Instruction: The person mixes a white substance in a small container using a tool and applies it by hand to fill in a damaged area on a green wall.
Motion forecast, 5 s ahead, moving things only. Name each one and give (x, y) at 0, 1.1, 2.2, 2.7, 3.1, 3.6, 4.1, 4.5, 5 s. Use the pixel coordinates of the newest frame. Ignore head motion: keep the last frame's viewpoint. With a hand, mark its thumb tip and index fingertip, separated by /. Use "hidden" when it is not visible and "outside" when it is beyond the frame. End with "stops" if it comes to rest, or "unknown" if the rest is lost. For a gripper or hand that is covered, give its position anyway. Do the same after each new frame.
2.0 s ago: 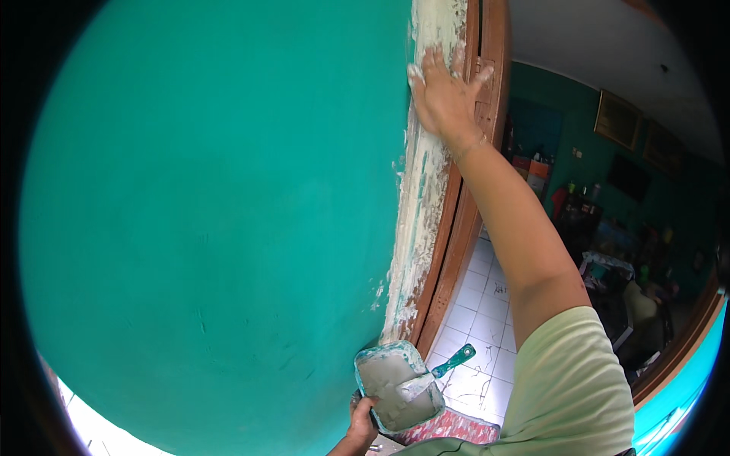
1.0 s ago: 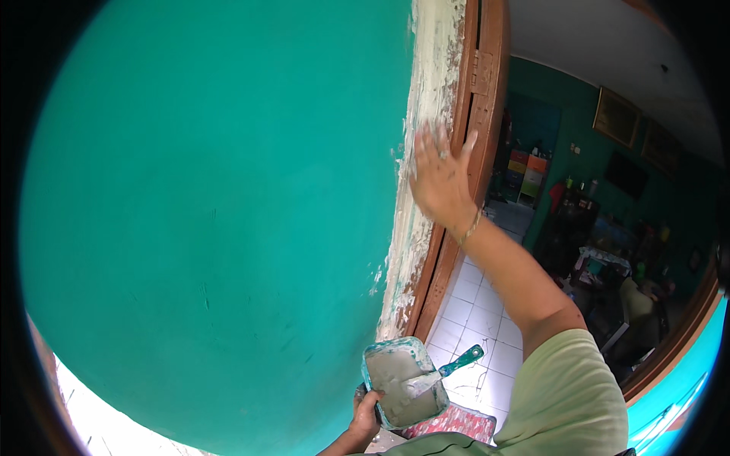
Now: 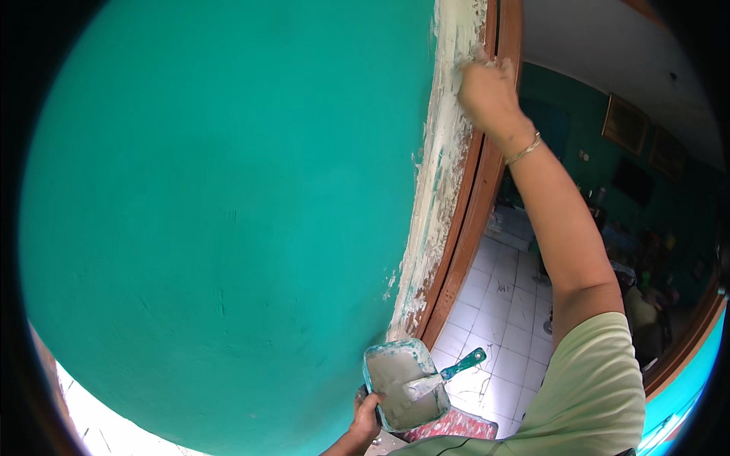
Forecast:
small teal rectangular container of putty: (406, 384) (406, 389) (407, 385) (405, 395) (404, 392) (399, 401) (399, 404) (404, 396) (406, 391)
putty knife with teal handle: (446, 374) (446, 380) (445, 378) (442, 387) (443, 384) (436, 398) (433, 403) (415, 398) (443, 381)
left hand: (380, 395)/(381, 379) (382, 399)/(386, 385) (381, 393)/(386, 377) (383, 402)/(385, 388) (381, 399)/(386, 386) (375, 411)/(378, 394) (376, 414)/(382, 398) (385, 407)/(388, 391) (389, 404)/(394, 396)
right hand: (473, 87)/(466, 71) (449, 163)/(435, 132) (452, 66)/(456, 60) (423, 279)/(421, 254) (440, 204)/(438, 175) (414, 287)/(414, 266) (413, 299)/(413, 297) (429, 388)/(427, 386) (426, 416)/(429, 414)

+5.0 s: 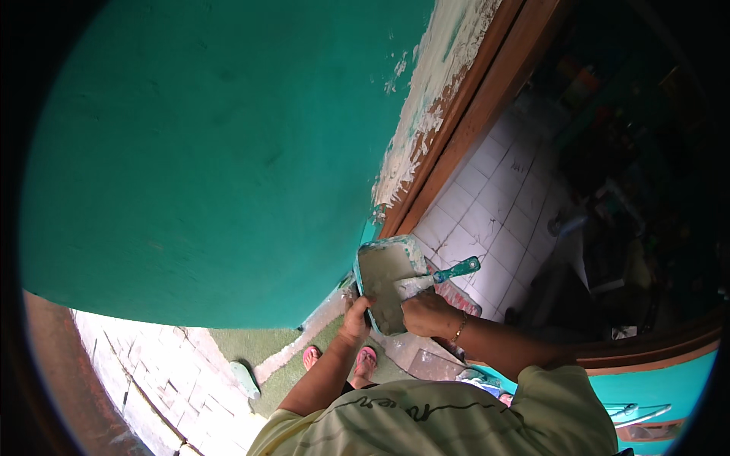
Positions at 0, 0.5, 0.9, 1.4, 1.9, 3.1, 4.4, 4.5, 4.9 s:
small teal rectangular container of putty: (391, 283) (390, 275) (396, 278) (398, 272) (398, 278) (396, 281) (345, 312) (338, 319) (337, 321)
putty knife with teal handle: (438, 277) (435, 266) (439, 274) (441, 270) (439, 276) (438, 280) (389, 273) stops
left hand: (368, 298)/(376, 286) (366, 292)/(372, 271) (371, 293)/(378, 271) (372, 286)/(378, 261) (371, 292)/(378, 267) (369, 298)/(376, 276) (320, 324)/(333, 304) (315, 329)/(327, 313) (310, 323)/(321, 305)
right hand: (410, 321)/(414, 318) (395, 313)/(399, 303) (397, 311)/(402, 302) (401, 308)/(403, 299) (397, 312)/(400, 302) (388, 306)/(398, 308) (351, 329)/(353, 318) (351, 322)/(351, 316) (381, 307)/(368, 309)

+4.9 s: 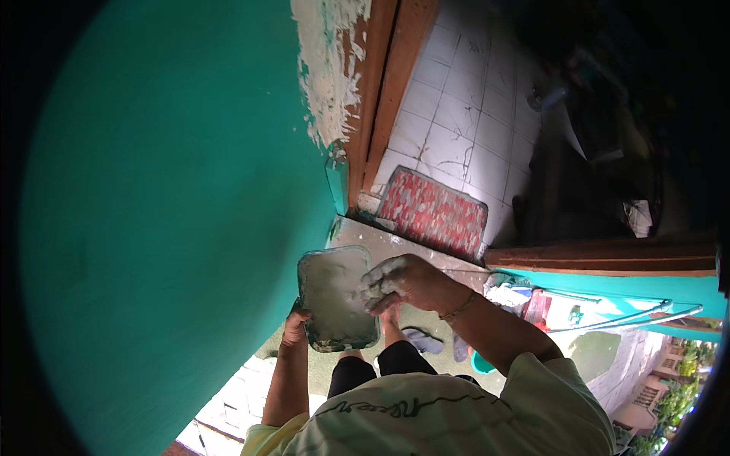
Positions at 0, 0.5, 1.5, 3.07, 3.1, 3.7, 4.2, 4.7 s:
small teal rectangular container of putty: (339, 299) (351, 293) (343, 291) (331, 294) (331, 294) (354, 297) (359, 296) (350, 307)
left hand: (309, 316)/(315, 287) (319, 313)/(331, 286) (309, 311)/(319, 283) (298, 313)/(308, 286) (298, 312)/(308, 285) (318, 315)/(329, 279) (322, 314)/(335, 279) (317, 327)/(326, 288)
right hand: (378, 277)/(364, 283) outside unknown

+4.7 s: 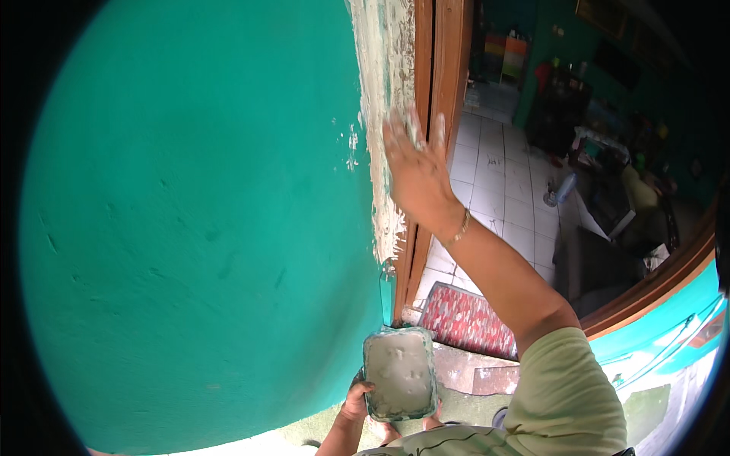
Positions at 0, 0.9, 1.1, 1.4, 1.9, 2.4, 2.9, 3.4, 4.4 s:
right hand: (398, 158)/(389, 126) (384, 155)/(379, 122) (397, 184)/(388, 154) (388, 158)/(383, 125) (365, 155)/(373, 115) (401, 213)/(400, 197) (406, 168)/(398, 159) (385, 157)/(390, 144) (400, 201)/(402, 182)

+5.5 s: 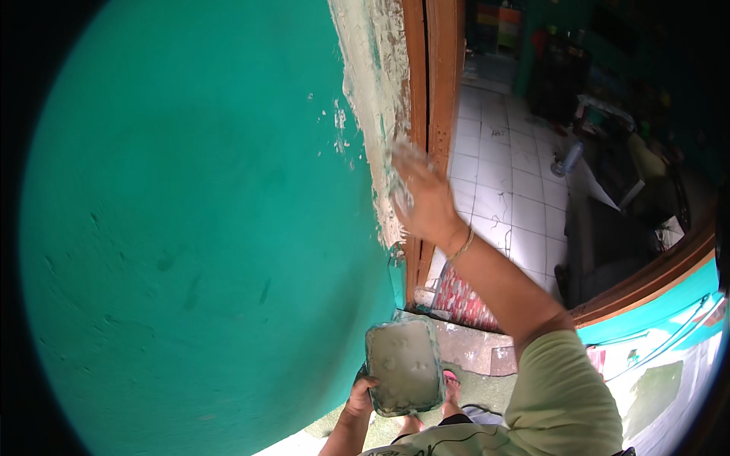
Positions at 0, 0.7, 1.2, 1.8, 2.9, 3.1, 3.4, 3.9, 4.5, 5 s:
small teal rectangular container of putty: (405, 367) (408, 366) (411, 362) (413, 354) (413, 337) (417, 332) hidden hidden hidden hidden
left hand: (377, 380)/(383, 354) (381, 380)/(389, 355) (384, 380)/(389, 355) (384, 373)/(391, 346) (387, 361)/(396, 336) (388, 350)/(399, 328) unknown
right hand: (395, 189)/(388, 154) (418, 181)/(401, 159) (403, 189)/(383, 163) (339, 135)/(340, 87) outside outside outside unknown

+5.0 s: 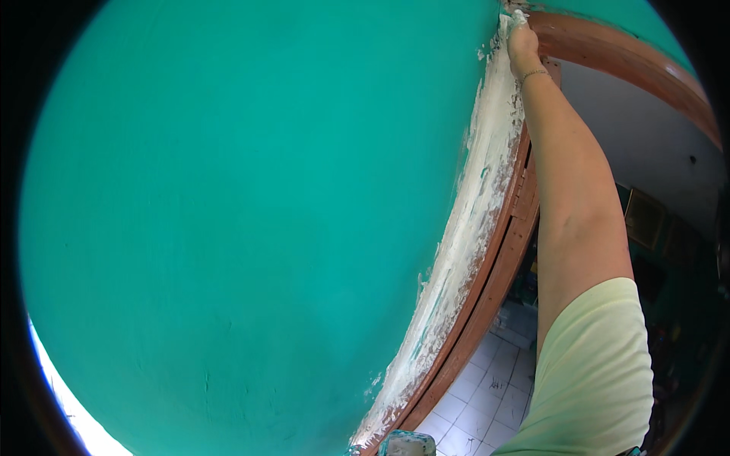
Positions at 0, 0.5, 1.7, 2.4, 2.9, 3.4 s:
right hand: (518, 16)/(507, 25) (532, 46)/(514, 42) (514, 89)/(518, 83) outside outside outside

